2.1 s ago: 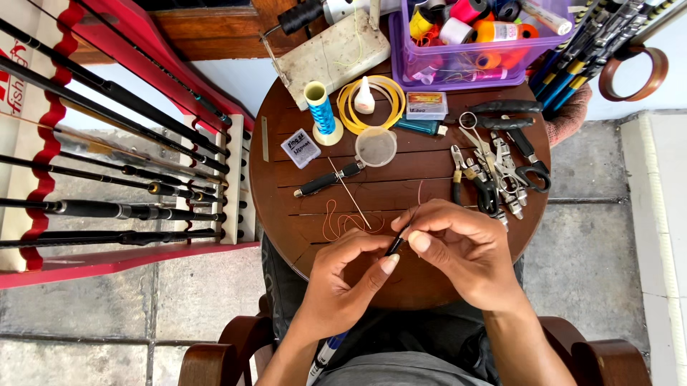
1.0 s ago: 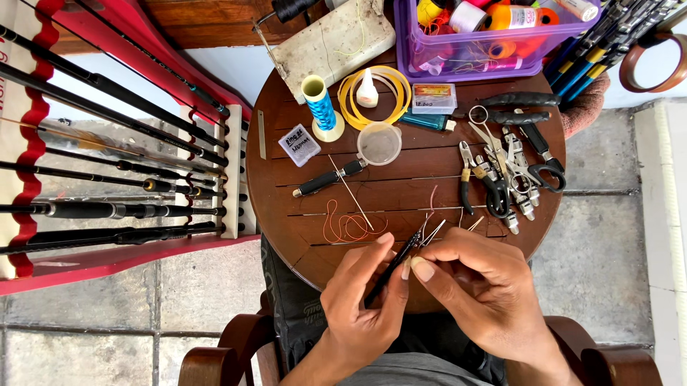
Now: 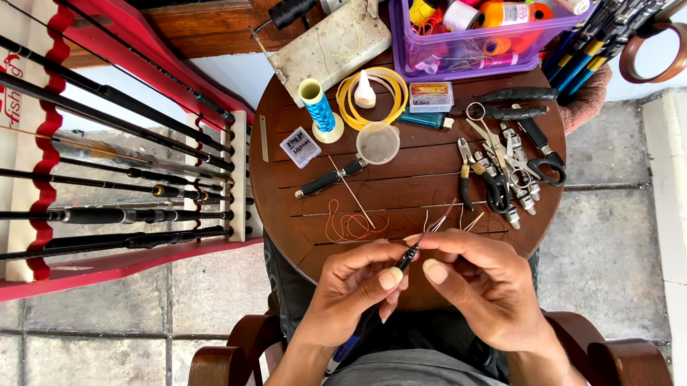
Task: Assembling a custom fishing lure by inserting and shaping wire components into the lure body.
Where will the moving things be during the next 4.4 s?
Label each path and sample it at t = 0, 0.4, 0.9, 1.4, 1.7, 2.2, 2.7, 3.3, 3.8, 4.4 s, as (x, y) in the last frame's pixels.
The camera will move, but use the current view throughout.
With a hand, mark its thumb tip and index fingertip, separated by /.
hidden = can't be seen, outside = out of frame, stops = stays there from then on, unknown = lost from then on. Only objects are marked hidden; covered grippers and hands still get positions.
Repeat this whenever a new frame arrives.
black fishing rod tip with red cord: (408, 256) (418, 251) (420, 244) (411, 244) (412, 245) (411, 249) (413, 256) (417, 259) (417, 249) (393, 240)
left hand: (394, 277)/(407, 253) (414, 280)/(415, 251) (405, 256)/(407, 249) (395, 251)/(395, 245) (400, 252)/(400, 246) (397, 258)/(395, 247) (391, 260)/(397, 256) (399, 259)/(402, 260) (398, 262)/(383, 248) (394, 257)/(386, 237)
right hand: (429, 269)/(416, 243) (424, 262)/(427, 248) (425, 258)/(429, 240) (443, 267)/(439, 243) (429, 259)/(426, 252) (430, 265)/(428, 257) (427, 265)/(424, 260) (427, 267)/(429, 266) (428, 258)/(429, 251) (456, 260)/(457, 260)

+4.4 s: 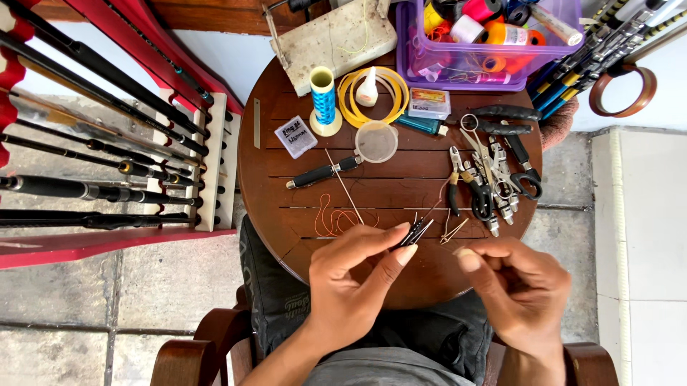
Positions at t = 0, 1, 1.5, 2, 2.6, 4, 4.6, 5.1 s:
black fishing rod tip with red cord: (412, 235) (415, 232) (413, 237) (418, 235) (415, 241) (427, 249) stops
thin wrapping thread: (440, 244) (448, 250) (451, 249) (457, 252) (457, 255) (455, 261) stops
left hand: (410, 252)/(406, 231) (399, 249)/(411, 225) (408, 258)/(415, 229) (404, 252)/(427, 232) (417, 262)/(410, 241) (425, 272)/(426, 257) (421, 263)/(438, 243) (424, 268)/(429, 252)
right hand: (461, 260)/(462, 259) (478, 265)/(481, 260) (487, 259)/(489, 260) (494, 262)/(495, 262) (498, 264)/(501, 262) (486, 270)/(487, 268) (482, 270)/(484, 267) (477, 269)/(479, 265)

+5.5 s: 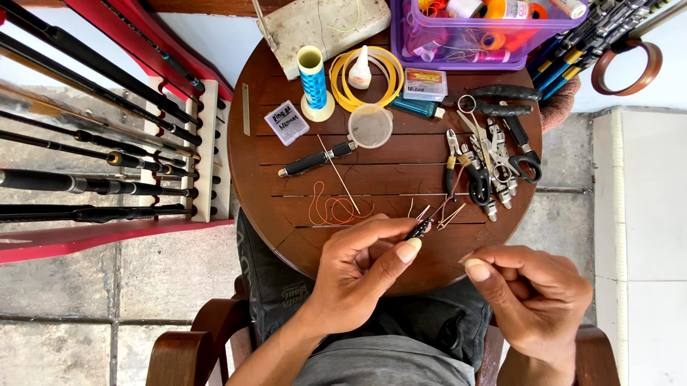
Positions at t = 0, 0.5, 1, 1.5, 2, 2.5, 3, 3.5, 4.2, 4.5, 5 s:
black fishing rod tip with red cord: (418, 231) (414, 231) (418, 231) (416, 230) (409, 229) (417, 233) (425, 238) (429, 240) (401, 229) (386, 221) (388, 220)
gold nail clipper: (449, 216) (449, 216) (449, 216) (449, 216) (449, 216) (449, 216) (449, 216) (449, 216) (449, 216) (449, 218) (473, 213)
left hand: (413, 249)/(420, 227) (415, 253)/(420, 225) (402, 247)/(433, 225) (401, 245)/(413, 245) (413, 252)/(392, 242) (405, 250)/(415, 245) (412, 253)/(425, 251) (418, 255)/(433, 252) (421, 235)/(417, 237) (405, 227)/(404, 229) (406, 224)/(403, 228)
right hand: (469, 264)/(473, 257) (469, 267)/(473, 258) (480, 255)/(485, 250) (487, 252)/(489, 248) (486, 263)/(490, 257) (487, 253)/(491, 248) (479, 255)/(483, 249) (470, 256)/(474, 248) (445, 243)/(443, 238) (449, 214)/(455, 209) (470, 220)/(464, 225)

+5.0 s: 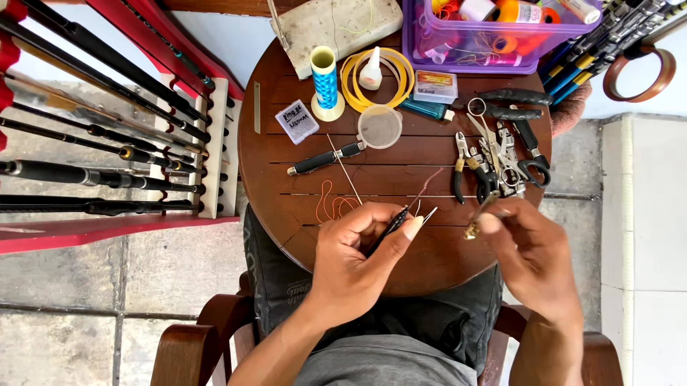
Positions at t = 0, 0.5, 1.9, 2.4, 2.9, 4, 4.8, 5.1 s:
black fishing rod tip with red cord: (397, 221) (416, 220) (411, 220) (388, 216) (368, 214) (313, 216) (398, 238) (401, 233)
gold nail clipper: (481, 217) (467, 237) (451, 240) (502, 203) hidden (459, 223) stops
left hand: (415, 225)/(412, 229) (428, 227)/(427, 223) (418, 228)/(421, 216) (407, 219)/(405, 218) (387, 220)/(382, 223) (333, 224)/(331, 217) (422, 256)/(414, 246) (411, 255)/(385, 251)
right hand: (478, 223)/(472, 228) (458, 270)/(495, 232) (452, 267)/(479, 242) (484, 218)/(513, 198) (453, 215)/(451, 196) (507, 281)/(513, 265) (466, 258)/(463, 259) (489, 254)/(490, 257)

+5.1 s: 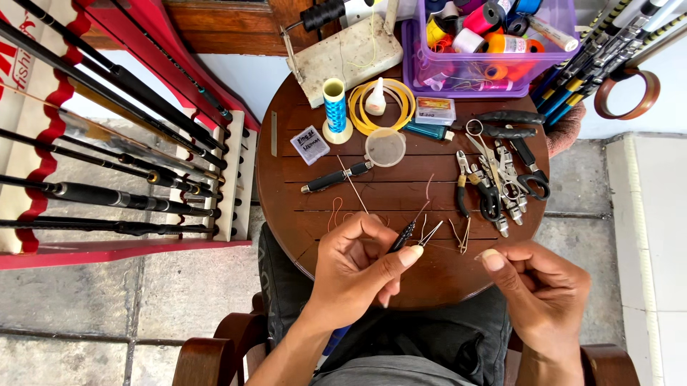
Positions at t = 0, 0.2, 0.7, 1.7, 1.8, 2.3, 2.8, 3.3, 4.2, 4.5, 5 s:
black fishing rod tip with red cord: (405, 235) (415, 230) (415, 227) (427, 235) (432, 234) (434, 234) (440, 242) (453, 252) (430, 241) (426, 241) (431, 231)
thin wrapping thread: (448, 249) (456, 245) (457, 242) (458, 246) (459, 245) (456, 247) (454, 247) (468, 245) (457, 254) (456, 254) (459, 247)
left hand: (415, 254)/(391, 251) (416, 252)/(408, 247) (418, 245)/(420, 235) (433, 260)/(418, 245) (429, 255)/(416, 248) (431, 253)/(440, 247) (443, 263)/(435, 231) (447, 271)/(448, 247) (417, 257)/(426, 233) (437, 267)/(417, 247) (427, 252)/(420, 225)
right hand: (489, 257)/(490, 260) (495, 255)/(497, 257) (499, 252)/(501, 251) (491, 255)/(492, 256) (490, 254)/(491, 255) (482, 256)/(479, 257) (477, 256)/(467, 251) (493, 232)/(477, 254) (483, 274)/(487, 260) (487, 270)/(490, 261) (490, 266)/(491, 257)

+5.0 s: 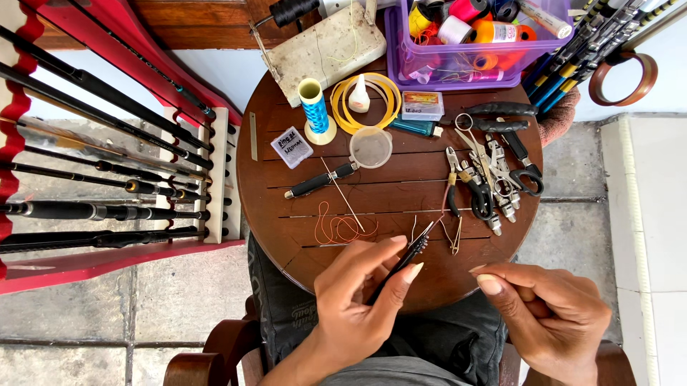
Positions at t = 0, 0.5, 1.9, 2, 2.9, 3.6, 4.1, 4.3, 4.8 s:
black fishing rod tip with red cord: (415, 248) (417, 249) (416, 248) (413, 250) (403, 245) (403, 245) (403, 245) (401, 246) (409, 250)
left hand: (411, 270)/(402, 242) (408, 269)/(412, 238) (407, 270)/(406, 247) (404, 272)/(402, 247) (403, 271)/(392, 261) (386, 262)/(403, 260) (386, 260)/(406, 261) (401, 274)/(387, 261) (400, 268)/(397, 264)
right hand: (480, 279)/(481, 269) (481, 273)/(483, 263) (457, 288)/(457, 278) (462, 286)/(462, 276) (474, 280)/(477, 265) (482, 276)/(487, 264) (484, 275)/(487, 263) (483, 276)/(487, 264) (471, 274)/(473, 262)

